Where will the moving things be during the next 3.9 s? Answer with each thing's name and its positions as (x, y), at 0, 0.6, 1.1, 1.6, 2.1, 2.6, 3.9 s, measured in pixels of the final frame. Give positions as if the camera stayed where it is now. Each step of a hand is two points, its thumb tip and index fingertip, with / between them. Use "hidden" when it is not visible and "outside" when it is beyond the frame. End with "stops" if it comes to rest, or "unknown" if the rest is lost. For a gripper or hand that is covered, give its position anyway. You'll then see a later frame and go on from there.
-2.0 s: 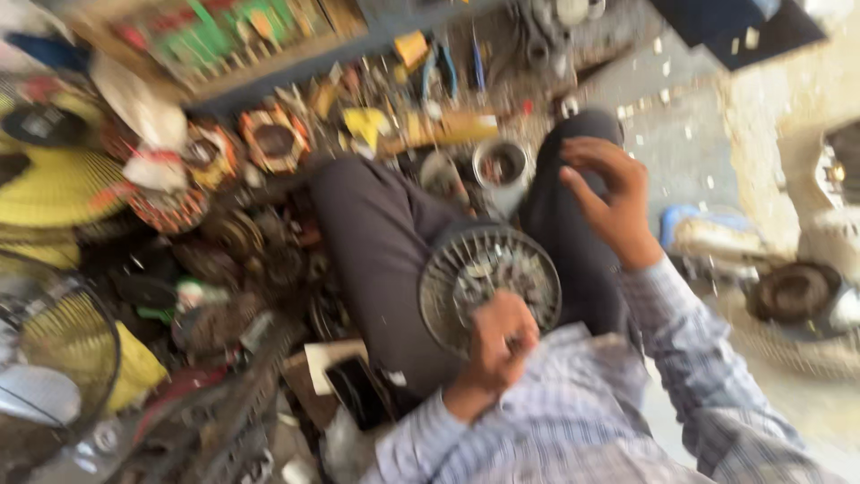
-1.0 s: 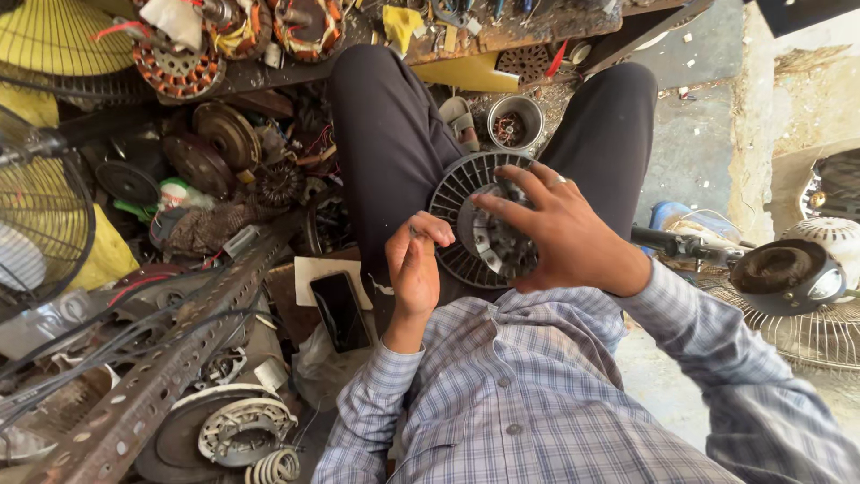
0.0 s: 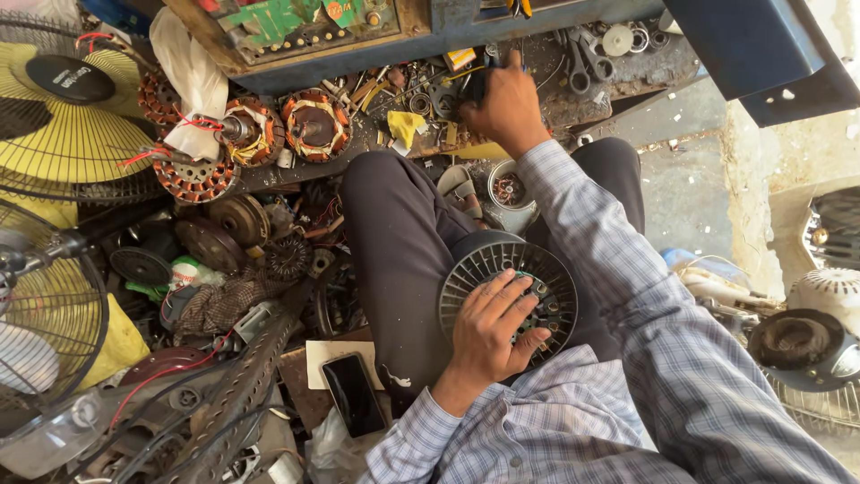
metal fan stator with shaft: (521, 307) (540, 337) (522, 337) stops
round dark slotted motor cover: (508, 305) (520, 318) (509, 304) (515, 301) (514, 302) (514, 303) (517, 318)
blue-handled needle-nose pliers: (481, 78) (617, 331) (600, 393) (601, 382) (593, 385) (577, 371) (624, 319)
left hand: (549, 329)/(534, 297) (526, 303)/(525, 292) (531, 288)/(520, 283) (534, 286)/(519, 282) (535, 286)/(518, 282) (532, 285)/(515, 280) (520, 290)/(503, 294)
right hand: (472, 104)/(489, 91) (671, 376)/(620, 348) (659, 436)/(627, 432) (646, 418)/(613, 400) (607, 422)/(588, 397) (597, 414)/(594, 370) (642, 380)/(620, 352)

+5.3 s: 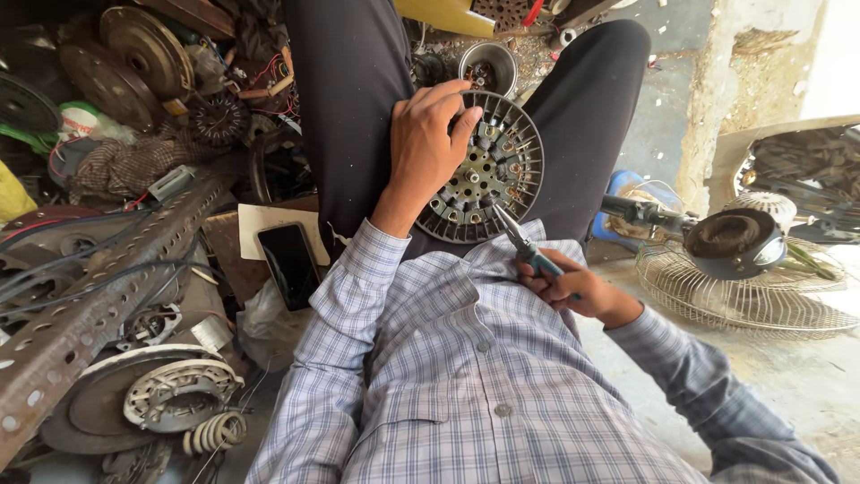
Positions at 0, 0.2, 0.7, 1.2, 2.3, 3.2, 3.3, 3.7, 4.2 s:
blue-handled needle-nose pliers: (525, 249) (532, 246) (526, 238) (517, 241) (529, 239) (531, 232) (526, 230) (525, 233) (530, 241)
right hand: (558, 297)/(530, 274) (572, 292)/(540, 274) (551, 289)/(523, 265) (532, 292)/(515, 263) (548, 288)/(523, 259) (528, 249)/(543, 236) (527, 257)/(541, 239) (535, 277)/(538, 251) (541, 276)/(534, 242)

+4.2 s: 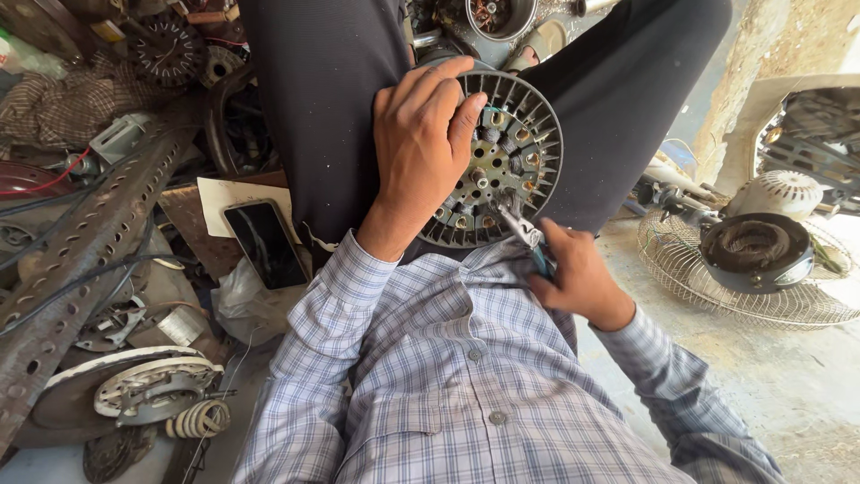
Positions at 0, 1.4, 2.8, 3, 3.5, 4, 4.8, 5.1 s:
blue-handled needle-nose pliers: (531, 238) (530, 269) (513, 236) (512, 239) (523, 231) (519, 239) (599, 151) (597, 124)
left hand: (480, 96)/(459, 111) (501, 103)/(472, 116) (497, 95)/(473, 107) (496, 95)/(476, 104) (487, 85)/(472, 80) (483, 88)/(468, 90) (463, 102)/(449, 102) (442, 118)/(426, 128)
right hand: (538, 277)/(535, 240) (566, 327)/(531, 298) (526, 291)/(506, 250) (523, 286)/(507, 252) (536, 284)/(515, 249) (524, 286)/(512, 256) (583, 215)/(589, 196) (609, 173)/(595, 158)

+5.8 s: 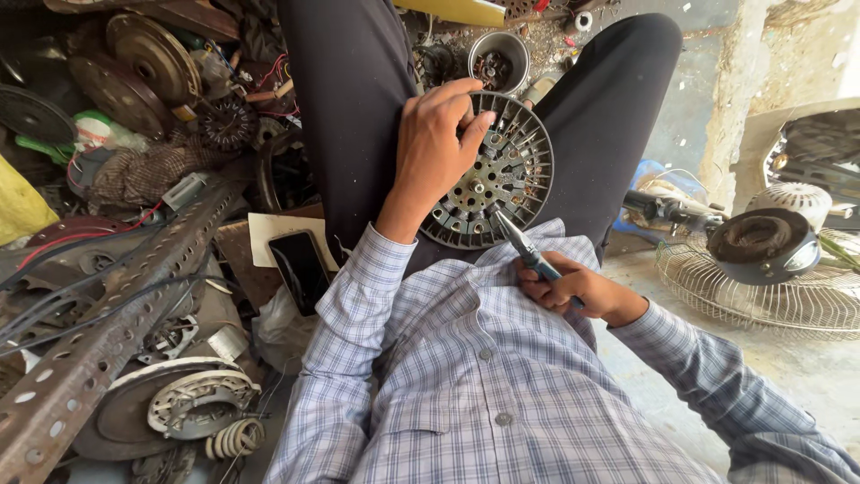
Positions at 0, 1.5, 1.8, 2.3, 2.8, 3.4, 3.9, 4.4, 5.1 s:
metal fan stator with shaft: (480, 184) (477, 179) (476, 178) (477, 180) (475, 181) (475, 175) (464, 174) (444, 189) (450, 174)
blue-handled needle-nose pliers: (531, 255) (518, 237) (538, 241) (543, 235) (526, 243) (539, 222) (556, 217) (574, 197) (592, 195)
left hand: (490, 114)/(460, 134) (482, 107)/(453, 128) (482, 105)/(450, 130) (482, 106)/(454, 129) (480, 110)/(447, 132) (477, 115)/(457, 112) (473, 220)/(475, 111) (421, 257)/(435, 112) (454, 234)/(435, 99)
right hand: (556, 299)/(531, 280) (524, 277)/(524, 258) (577, 282)/(537, 267) (580, 273)/(546, 262) (537, 279)/(525, 258) (549, 250)/(528, 233) (574, 245)/(548, 223) (581, 229)/(555, 194) (571, 237)/(572, 190)

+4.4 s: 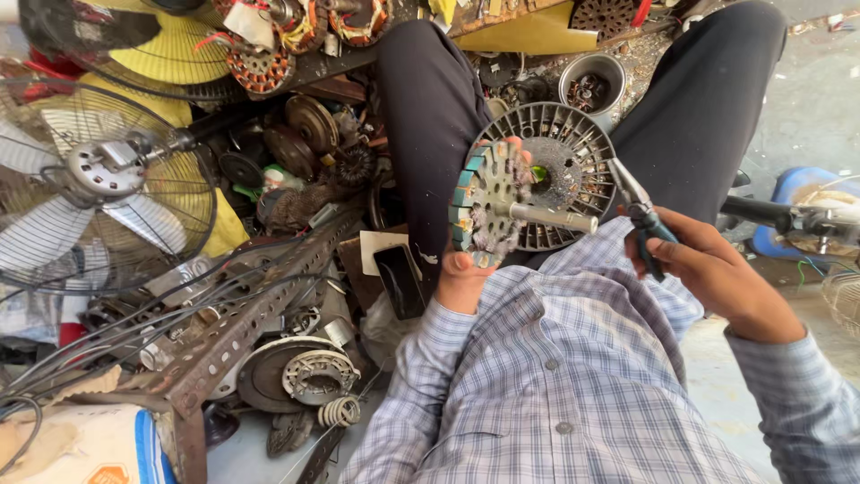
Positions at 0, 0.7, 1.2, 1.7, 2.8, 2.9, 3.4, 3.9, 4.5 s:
metal fan stator with shaft: (492, 204) (499, 193) (541, 205) (540, 202) (543, 196) (540, 191) stops
blue-handled needle-nose pliers: (641, 212) (659, 209) (657, 253) (610, 252) (603, 225) (603, 223) (605, 224) (600, 237) (609, 230)
left hand: (469, 259)/(486, 144) (501, 242)/(488, 134) (556, 257)/(582, 155) (558, 248)/(561, 152) (566, 213)/(549, 219) stops
right hand: (650, 244)/(621, 212) (640, 253)/(636, 205) (679, 294)/(646, 245) (626, 280)/(601, 254) (620, 246)/(612, 225) (620, 247)/(614, 225) (632, 248)/(619, 214) (611, 256)/(606, 224) (608, 250)/(610, 220)

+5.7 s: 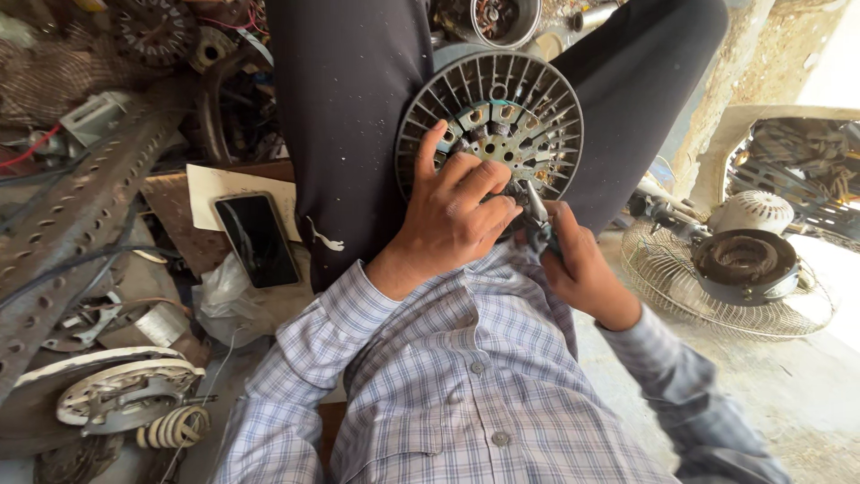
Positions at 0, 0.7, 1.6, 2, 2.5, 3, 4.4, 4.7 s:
metal fan stator with shaft: (493, 159) (492, 162) (495, 164) (499, 156) (504, 151) (511, 160) (498, 186) (498, 181)
blue-handled needle-nose pliers: (540, 221) (551, 232) (593, 190) (605, 101) (603, 70) (548, 254) (541, 233) (541, 226)
left hand: (520, 210)/(505, 211) (521, 218)/(502, 214) (515, 220)/(492, 212) (499, 206)/(483, 200) (495, 200)/(483, 193) (566, 137)/(565, 105) (546, 134)/(539, 114) (547, 133)/(540, 108)
right hand: (551, 252)/(534, 209) (567, 273)/(540, 224) (580, 235)/(579, 216) (613, 128)/(588, 91) (616, 94)/(584, 62) (569, 298)/(540, 242) (545, 262)/(546, 229) (542, 248)/(546, 217)

